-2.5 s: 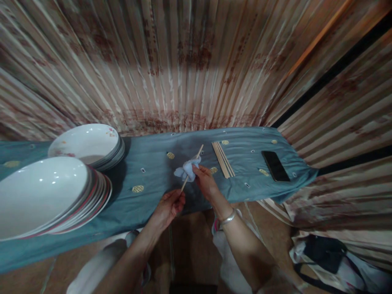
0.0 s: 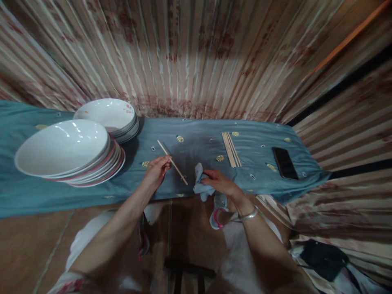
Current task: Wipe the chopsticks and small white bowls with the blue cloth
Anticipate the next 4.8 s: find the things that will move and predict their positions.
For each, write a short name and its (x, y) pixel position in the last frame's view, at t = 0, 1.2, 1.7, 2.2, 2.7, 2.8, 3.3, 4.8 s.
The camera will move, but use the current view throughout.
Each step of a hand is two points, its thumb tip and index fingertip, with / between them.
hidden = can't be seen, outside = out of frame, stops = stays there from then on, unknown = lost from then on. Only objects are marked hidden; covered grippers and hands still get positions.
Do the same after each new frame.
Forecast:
blue cloth: (202, 183) hidden hidden hidden hidden hidden (198, 168) (111, 170)
left hand: (172, 157)/(170, 157) (221, 163)/(225, 153) (225, 166)/(231, 157) (226, 166)/(232, 156) (222, 169)/(228, 156) (217, 173)/(223, 160) (166, 190)/(161, 171) (37, 167)/outside
right hand: (201, 182)/(198, 181) (232, 163)/(230, 163) (238, 155)/(238, 156) (238, 155)/(239, 155) (240, 153)/(239, 152) (235, 152)/(234, 152) (195, 162)/(196, 155) (95, 150)/(92, 132)

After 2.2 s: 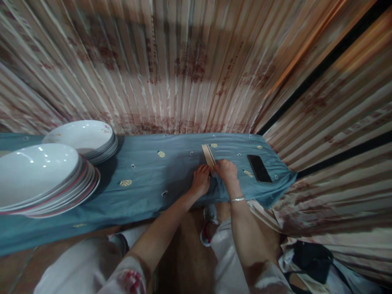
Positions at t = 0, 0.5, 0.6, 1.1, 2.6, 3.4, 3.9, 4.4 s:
blue cloth: hidden hidden hidden (179, 182) (82, 195) (170, 192) (183, 165) (164, 170)
small white bowl: (34, 175) (34, 175) (34, 175) (34, 175) (27, 171) (149, 161) (170, 174) (169, 174)
left hand: (207, 177)/(212, 168) (204, 181)/(208, 168) (199, 186)/(204, 171) (144, 209)/(140, 190) outside (137, 177)/(118, 160) (158, 182)/(153, 165) (156, 181)/(153, 166)
right hand: (217, 166)/(219, 166) (218, 163)/(219, 163) (213, 164)/(214, 163) (176, 177)/(177, 170) (64, 175)/(63, 157) (167, 170)/(168, 159) (182, 161)/(187, 149) (169, 177)/(166, 173)

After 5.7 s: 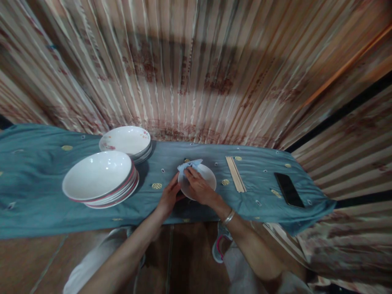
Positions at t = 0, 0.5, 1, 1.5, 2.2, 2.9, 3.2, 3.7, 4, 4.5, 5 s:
blue cloth: (189, 167) (203, 169) (199, 190) (182, 181) (196, 168) (196, 188) (191, 181) (199, 177) (201, 185) (197, 198) (180, 180)
right hand: (191, 186)/(183, 171) (208, 180)/(203, 176) (204, 196)/(198, 196) (187, 192)/(177, 183) (199, 178)/(191, 169) (201, 192)/(196, 193) (194, 191)/(186, 186) (202, 187)/(199, 186) (204, 191)/(204, 194) (196, 200)/(190, 196) (182, 189)/(177, 185)

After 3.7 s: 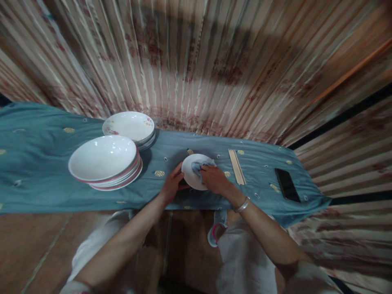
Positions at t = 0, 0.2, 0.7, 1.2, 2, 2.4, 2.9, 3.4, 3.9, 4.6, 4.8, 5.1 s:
blue cloth: (200, 167) (202, 175) (198, 187) (182, 169) (194, 155) (204, 155) (215, 169) (196, 179) (190, 169) (199, 174) (193, 178) (188, 170)
right hand: (203, 177)/(200, 176) (205, 181)/(205, 184) (197, 188)/(191, 185) (184, 178)/(179, 173) (196, 158)/(193, 155) (205, 161)/(203, 160) (216, 173)/(215, 177) (201, 183)/(198, 185) (193, 170)/(191, 169) (203, 178)/(201, 179) (198, 183)/(196, 184) (189, 177)/(183, 171)

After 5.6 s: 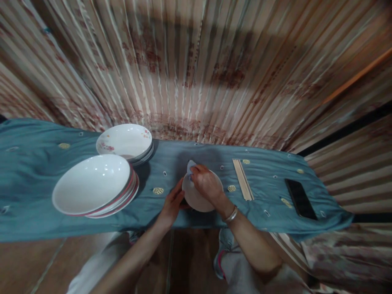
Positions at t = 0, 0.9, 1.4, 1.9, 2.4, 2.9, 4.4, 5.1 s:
blue cloth: (191, 170) (196, 170) (183, 181) (189, 201) (204, 203) (206, 179) (198, 167) (220, 177)
left hand: (188, 190)/(185, 178) (187, 191)/(187, 178) (179, 186)/(188, 182) (178, 185)/(189, 180) (187, 190)/(187, 179) stops
right hand: (192, 175)/(190, 173) (196, 173)/(194, 172) (186, 189)/(179, 185) (195, 208)/(187, 204) (213, 210)/(206, 209) (209, 188)/(205, 189) (201, 171)/(199, 170) (222, 184)/(220, 183)

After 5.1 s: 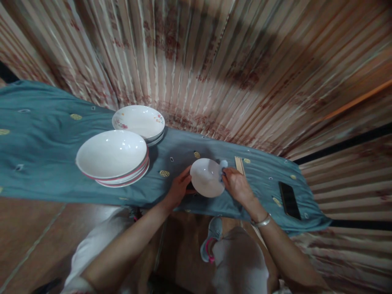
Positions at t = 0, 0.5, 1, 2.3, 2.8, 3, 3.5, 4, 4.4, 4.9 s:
blue cloth: (223, 169) (216, 185) (196, 178) (198, 179) (195, 162) (201, 157) (219, 162) (226, 181) (214, 191) (196, 182)
right hand: (224, 175)/(222, 175) (217, 191)/(216, 195) (199, 182)/(195, 181) (200, 184)/(196, 184) (198, 166)/(195, 164) (205, 162)/(202, 159) (220, 167)/(219, 166) (227, 186)/(224, 184) (215, 197)/(213, 197) (196, 185)/(193, 184)

